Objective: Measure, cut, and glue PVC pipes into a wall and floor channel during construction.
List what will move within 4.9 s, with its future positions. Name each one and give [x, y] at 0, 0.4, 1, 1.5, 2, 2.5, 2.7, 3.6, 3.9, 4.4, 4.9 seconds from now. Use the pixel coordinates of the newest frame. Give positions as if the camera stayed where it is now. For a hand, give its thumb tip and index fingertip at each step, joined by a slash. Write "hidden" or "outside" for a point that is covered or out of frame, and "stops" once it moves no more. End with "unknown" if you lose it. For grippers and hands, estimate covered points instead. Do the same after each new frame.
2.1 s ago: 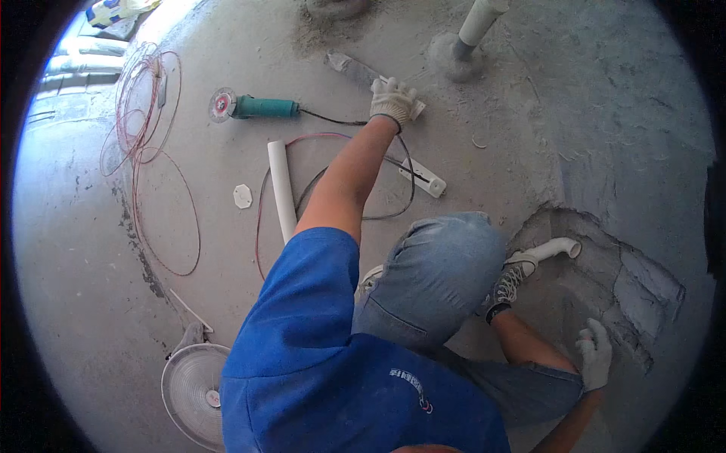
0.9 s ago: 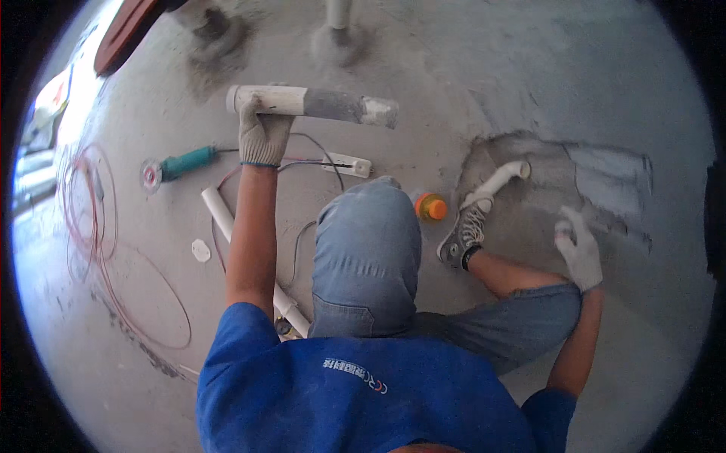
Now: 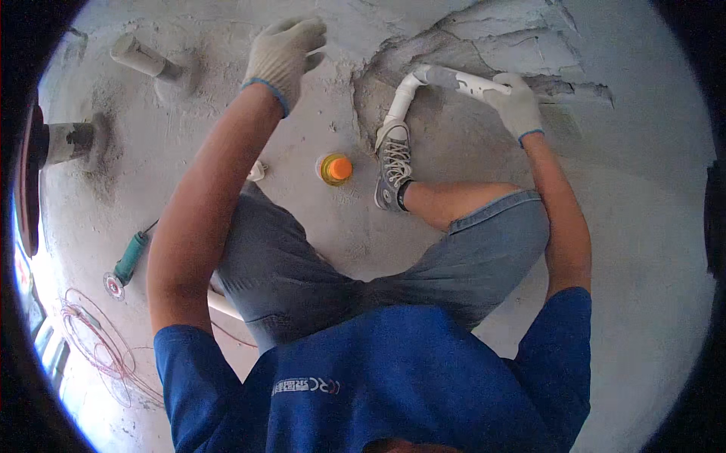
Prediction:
short cement-stained PVC pipe: [463, 82] [462, 81] [463, 76] [460, 70] [462, 74] [459, 71] [462, 74] [464, 73] [460, 70] [453, 68] [462, 73]
left hand: [318, 23]/[320, 18] [290, 32]/[294, 31] [309, 36]/[313, 35] [345, 46]/[347, 49] [463, 68]/[478, 77] [451, 63]/[464, 57] [454, 64]/[468, 63] [458, 59]/[472, 58] [454, 60]/[465, 59] [449, 58]/[464, 56] [446, 66]/[459, 62]
right hand: [487, 93]/[496, 80] [483, 89]/[493, 78] [484, 85]/[478, 68] [473, 57]/[480, 55] [496, 84]/[482, 67] [481, 72]/[477, 64] [480, 71]/[478, 64] [486, 68]/[477, 58] [471, 68]/[473, 60] [458, 63]/[454, 51] [492, 71]/[481, 55]

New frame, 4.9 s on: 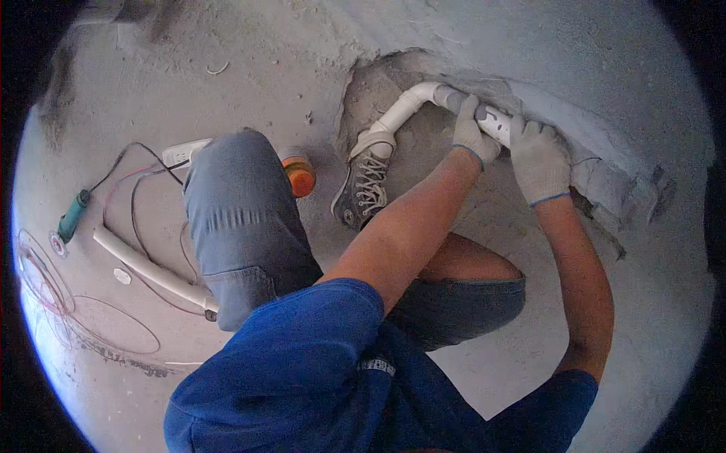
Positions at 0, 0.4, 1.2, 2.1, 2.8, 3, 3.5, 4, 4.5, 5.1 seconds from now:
short cement-stained PVC pipe: [488, 117] [490, 115] [491, 115] [481, 103] [491, 118] [493, 121] [493, 118] [493, 113] stops
left hand: [473, 96]/[489, 97] [480, 89]/[490, 91] [476, 86]/[493, 90] [471, 77]/[494, 84] [439, 127]/[442, 136] [449, 137]/[444, 142] [484, 91]/[501, 95] [496, 111]/[498, 98] [474, 83]/[497, 86] [484, 87]/[495, 92]
right hand: [524, 139]/[522, 115] [522, 135]/[525, 123] [524, 135]/[525, 122] [491, 124]/[488, 99] [520, 139]/[517, 112] [520, 138]/[515, 110] [525, 141]/[521, 110] [520, 134]/[517, 110] [515, 138]/[509, 115] [514, 146]/[516, 120]

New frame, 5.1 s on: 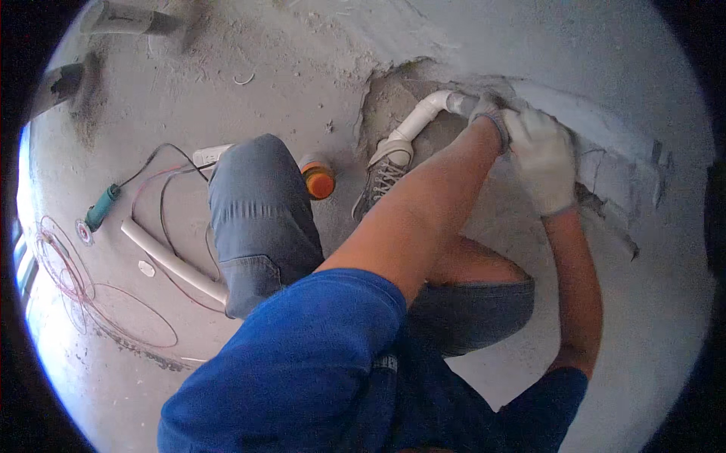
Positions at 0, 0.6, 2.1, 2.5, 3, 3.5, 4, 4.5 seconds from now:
short cement-stained PVC pipe: [499, 116] [501, 116] hidden [470, 249] [428, 188] [417, 207] stops
left hand: [496, 94]/[508, 98] [479, 90]/[499, 99] [389, 74]/[386, 75] [390, 98]/[386, 99] [368, 131]/[362, 127] [388, 151]/[374, 146] stops
right hand: [521, 147]/[520, 121] [534, 143]/[555, 120] [478, 290]/[483, 290] [478, 269]/[470, 264] [442, 219]/[435, 223] [430, 99]/[429, 113] [430, 89]/[443, 99] [429, 89]/[439, 99]

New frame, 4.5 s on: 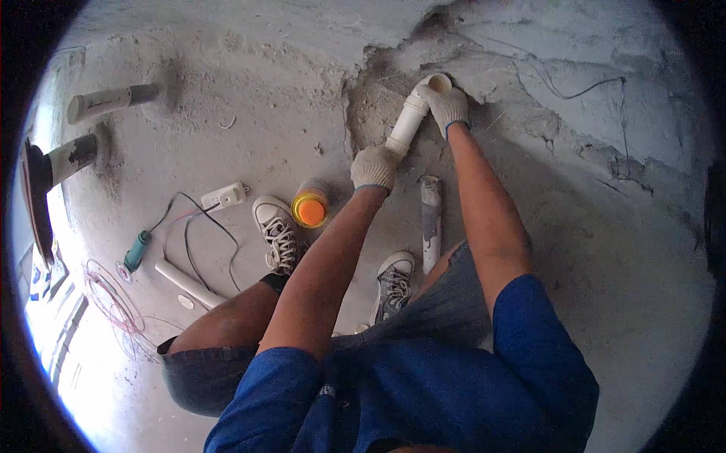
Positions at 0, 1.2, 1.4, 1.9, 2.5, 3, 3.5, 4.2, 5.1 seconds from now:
left hand: [392, 156]/[384, 158] [396, 152]/[385, 155] [398, 151]/[385, 154] [393, 151]/[383, 152] [354, 158]/[348, 146] [146, 350]/[146, 335] [218, 398]/[210, 389] [295, 345]/[303, 343] [246, 315]/[253, 312]
right hand: [417, 84]/[437, 92] [415, 86]/[441, 88] [415, 83]/[442, 86] [428, 117]/[440, 104] [425, 101]/[422, 89] [426, 93]/[430, 86] [428, 82]/[433, 79] [432, 114]/[429, 113] [375, 259]/[369, 245]

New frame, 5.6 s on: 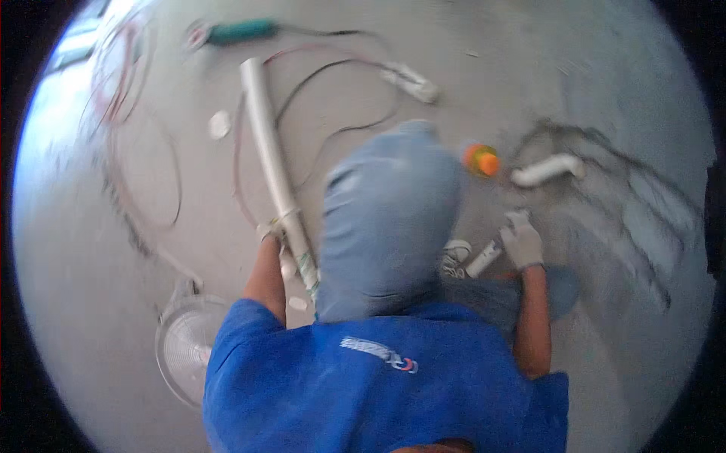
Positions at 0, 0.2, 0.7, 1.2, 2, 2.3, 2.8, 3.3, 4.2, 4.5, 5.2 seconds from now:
yellow and black tape measure: hidden hidden [441, 141] [553, 277] [488, 142] [487, 134] [524, 219] [525, 198] [525, 204] [508, 215] [536, 203]
bottle with orange cap: [481, 160] [481, 160] [481, 160] [481, 160] [481, 160] [483, 159] [481, 94] [484, 71] stops
white PVC elbow fitting: [324, 277] [324, 277] [324, 277] [324, 277] [324, 277] [324, 277] [324, 277] [324, 277] [324, 277] [323, 259] [332, 33]
left hand: [280, 219]/[277, 224] [259, 207]/[256, 211] [454, 112]/[460, 112] [525, 255]/[519, 255] [492, 257]/[485, 246] [479, 180]/[492, 144] [479, 109]/[491, 75] [388, 79]/[383, 46] [300, 266]/[287, 259] [335, 274]/[331, 267] [305, 62]/[342, 38]
right hand: [506, 228]/[509, 214] [506, 230]/[511, 213] [470, 247]/[555, 202] [508, 289]/[547, 273] [488, 164]/[502, 141] [485, 146]/[490, 129] [523, 233]/[519, 202] [529, 212]/[513, 184] [533, 184]/[520, 187] [514, 197]/[501, 195] [510, 209]/[544, 163]

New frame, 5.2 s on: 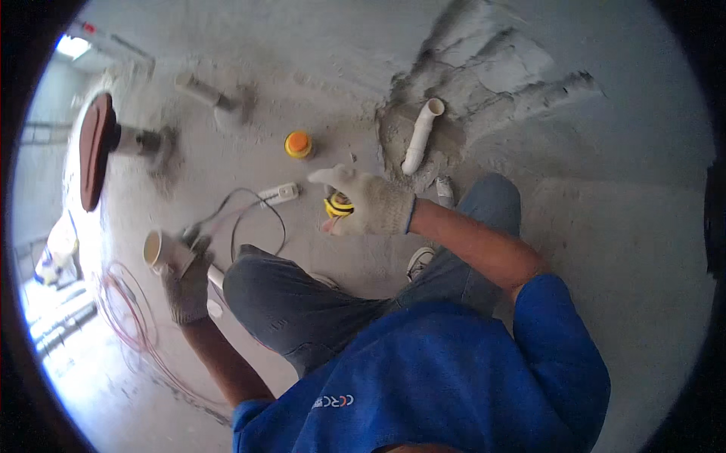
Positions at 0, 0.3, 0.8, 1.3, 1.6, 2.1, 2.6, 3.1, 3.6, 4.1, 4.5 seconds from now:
yellow and black tape measure: [339, 205] [411, 173] [465, 244] [507, 271] [514, 243] [490, 221] [492, 217] [492, 221] [481, 247] [479, 251] [482, 268]
white PVC elbow fitting: [170, 254] [377, 149] [452, 198] [395, 72] [458, 130] [493, 176] [503, 167] [489, 128] [502, 68] stops
left hand: [179, 265]/[190, 237] [386, 175]/[389, 152] [450, 208]/[447, 209] [386, 76]/[401, 77] [456, 161]/[462, 130] [483, 190]/[493, 167] [484, 158]/[494, 164] [480, 107]/[497, 122] [487, 54]/[507, 64] [482, 59]/[497, 66] [478, 56]/[497, 67]
right hand: [333, 226]/[317, 180] [382, 200]/[394, 122] [448, 256]/[473, 195] [497, 255]/[496, 254] [513, 225]/[501, 218] [476, 212]/[482, 197] [480, 206]/[490, 189] [484, 212]/[488, 199] [479, 239]/[485, 229] [480, 242]/[482, 231] [485, 248]/[485, 245]

